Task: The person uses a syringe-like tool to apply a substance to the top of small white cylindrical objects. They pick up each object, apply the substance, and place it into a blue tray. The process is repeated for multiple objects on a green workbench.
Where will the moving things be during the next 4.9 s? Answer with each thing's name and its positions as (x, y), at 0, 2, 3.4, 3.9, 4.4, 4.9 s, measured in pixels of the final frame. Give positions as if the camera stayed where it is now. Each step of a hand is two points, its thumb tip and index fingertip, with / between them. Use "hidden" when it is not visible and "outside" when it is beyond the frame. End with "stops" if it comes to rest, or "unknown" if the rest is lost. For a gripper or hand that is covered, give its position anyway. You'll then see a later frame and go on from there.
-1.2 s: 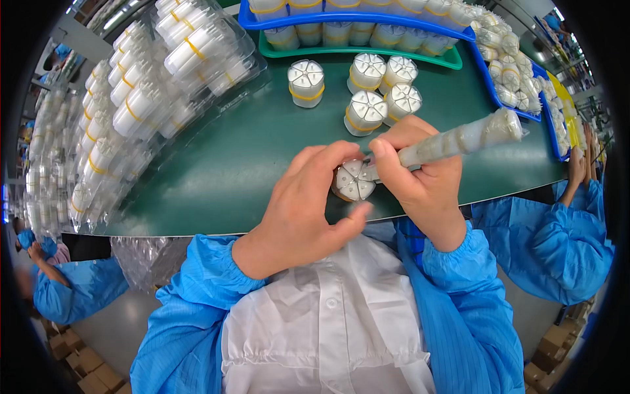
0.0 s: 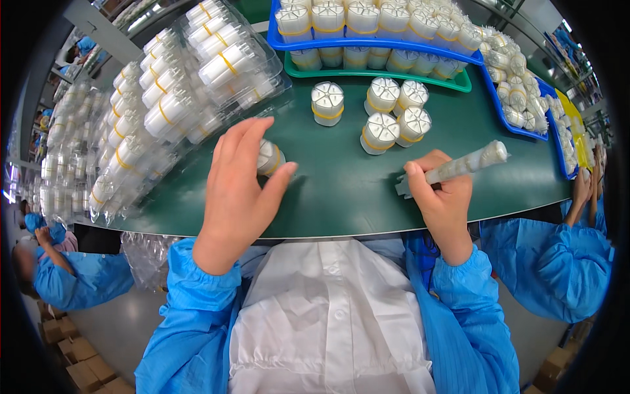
tape-wrapped syringe-like tool: (455, 168) (460, 152) (448, 141) (462, 160) (450, 157) (476, 164)
white cylindrical bundle with yellow band: (327, 102) (371, 186) (369, 186) (244, 188) (236, 171) (236, 171)
white cylindrical bundle with yellow band: (379, 133) (379, 133) (379, 133) (379, 133) (379, 133) (376, 184)
left hand: (281, 164)/(273, 122) (370, 204)/(366, 146) (370, 209)/(370, 149) (262, 202)/(234, 155) (338, 182)/(339, 127) (378, 199)/(381, 160)
right hand: (408, 166)/(410, 173) (396, 151)/(398, 154) (387, 149)/(391, 154) (416, 156)/(418, 165) (403, 157)/(408, 165) (418, 155)/(418, 158)

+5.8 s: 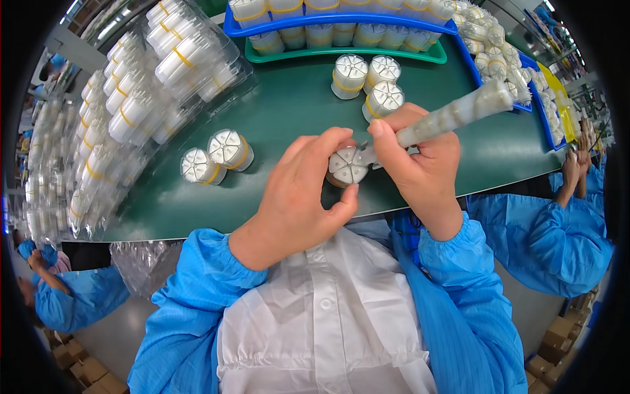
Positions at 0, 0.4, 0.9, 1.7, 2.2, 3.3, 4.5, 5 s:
tape-wrapped syringe-like tool: (439, 121) (441, 126) (430, 116) (439, 107) (440, 119) (424, 144) (427, 151) (422, 154)
white cylindrical bundle with yellow band: (230, 151) (230, 151) (230, 151) (230, 151) (230, 151) (125, 166) hidden hidden
white cylindrical bundle with yellow band: (202, 167) (202, 167) (202, 167) (202, 167) (202, 167) (129, 207) hidden hidden
white cylindrical bundle with yellow band: (348, 166) (346, 166) (347, 165) (347, 161) (346, 167) (235, 150) stops
left hand: (349, 188)/(352, 131) (346, 184)/(344, 127) (341, 180)/(340, 122) (344, 182)/(343, 121) (357, 192)/(347, 131) (130, 183)/(102, 150) (67, 102)/(67, 103) (246, 163)/(235, 124)
right hand: (370, 127)/(376, 133) (369, 127)/(373, 132) (360, 128)/(367, 132) (368, 115)/(374, 120) (386, 114)/(386, 122) (380, 144)/(384, 151) (378, 146)/(381, 153) (365, 152)/(371, 156)

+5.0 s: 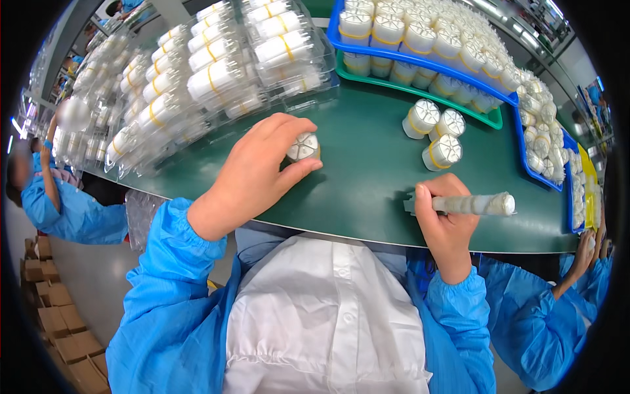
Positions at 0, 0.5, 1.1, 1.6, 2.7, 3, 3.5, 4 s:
tape-wrapped syringe-like tool: (461, 204) (509, 197) (487, 160) (475, 164) (476, 158) (483, 158) (488, 160) (488, 162)
white cylindrical bundle with yellow band: (442, 153) (448, 151) (387, 178) (399, 181) stops
left hand: (308, 165)/(311, 127) (430, 175)/(447, 139) (390, 192)/(391, 156) (398, 193)/(403, 155) (393, 194)/(406, 147) (393, 197)/(407, 146) (392, 195)/(406, 142) (395, 197)/(411, 156)
right hand: (414, 189)/(418, 193) (477, 173)/(468, 178) (434, 148)/(434, 155) (421, 153)/(424, 160) (423, 149)/(425, 158) (433, 146)/(432, 154) (434, 144)/(434, 151) (438, 145)/(437, 150)

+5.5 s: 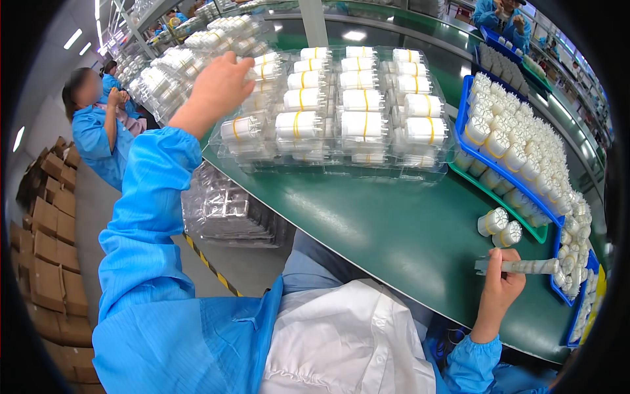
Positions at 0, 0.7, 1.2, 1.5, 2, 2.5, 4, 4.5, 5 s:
tape-wrapped syringe-like tool: (518, 266) (513, 270) (515, 265) (517, 259) (518, 261) (504, 269) (487, 290) (494, 270) (535, 235)
white cylindrical bundle with yellow band: (492, 222) (492, 222) (492, 222) (492, 222) (492, 222) (492, 222) (492, 222) (495, 221) (446, 224)
clear plastic blister tray: (222, 197) (222, 197) (222, 197) (222, 197) (209, 199) (211, 194) (368, 101) (392, 130) (392, 130)
left hand: (258, 77)/(251, 62) (210, 66)/(225, 68) (231, 198)/(225, 202) (249, 238)/(243, 238) (242, 219)/(232, 203) (193, 224)/(188, 223) (335, 124)/(326, 93) (488, 232)/(503, 204) (441, 238)/(453, 207)
right hand: (495, 252)/(492, 258) (492, 255)/(490, 262) (494, 252)/(491, 261) (498, 247)/(494, 254) (498, 248)/(495, 254) (480, 255)/(480, 263) (462, 266)/(468, 268) (464, 266)/(473, 259) (488, 228)/(496, 225)

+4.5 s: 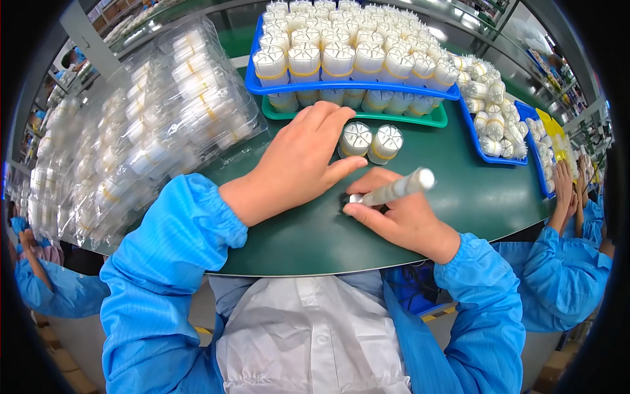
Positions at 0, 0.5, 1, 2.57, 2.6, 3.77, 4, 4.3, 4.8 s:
tape-wrapped syringe-like tool: (390, 192) (408, 131) (369, 137) (384, 128) (384, 128) (440, 100) (460, 96) (458, 102) (430, 135)
white cylindrical bundle with yellow band: (354, 141) (293, 182) (299, 186) (303, 177) (302, 178) (284, 158) stops
white cylindrical bundle with yellow band: (385, 144) (385, 144) (385, 144) (385, 144) (385, 144) (385, 144) (385, 144) (386, 144) (360, 173)
left hand: (354, 157)/(352, 118) (299, 198)/(288, 161) (307, 205)/(300, 163) (302, 195)/(299, 142) (303, 196)/(300, 142) (293, 175)/(286, 130) (334, 180)/(349, 137) (394, 164)/(392, 117) (369, 196)/(370, 150)
right hand: (345, 210)/(355, 194) (331, 162)/(345, 150) (308, 166)/(321, 157) (323, 151)/(327, 151) (324, 149)/(328, 148) (382, 101)/(381, 102) (420, 92)/(415, 93) (417, 102)/(414, 105) (380, 148)/(383, 149)

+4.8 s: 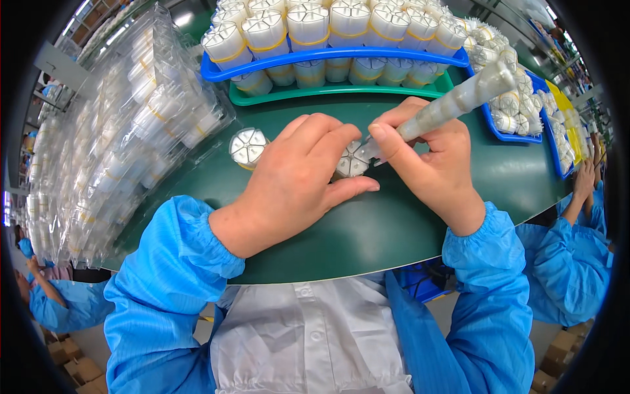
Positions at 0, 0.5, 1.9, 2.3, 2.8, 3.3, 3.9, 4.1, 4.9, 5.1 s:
tape-wrapped syringe-like tool: (437, 112) (445, 114) (436, 108) (444, 105) (430, 108) (414, 113) (411, 128) (402, 132) (396, 134) (395, 135)
white cylindrical bundle with yellow band: (250, 149) (250, 149) (250, 149) (250, 149) (250, 149) (250, 149) (167, 31) (115, 18) hidden hidden
white cylindrical bundle with yellow band: (351, 161) (351, 162) (360, 163) (360, 164) (356, 165) (233, 186) (162, 88) (108, 42) hidden hidden
left hand: (363, 187)/(360, 133) (357, 180)/(355, 115) (350, 178)/(353, 116) (351, 185)/(358, 121) (361, 191)/(356, 118) (244, 199)/(227, 131) (156, 30)/(149, 11) (120, 9)/(109, 5) outside (236, 14)/outside
right hand: (372, 131)/(377, 130) (380, 125)/(384, 126) (376, 129)/(380, 127) (385, 122)/(386, 120) (373, 132)/(376, 125) (365, 130)/(371, 131) (366, 141)/(375, 142) (361, 145)/(371, 143) (356, 148)/(369, 142) (356, 149)/(370, 141)

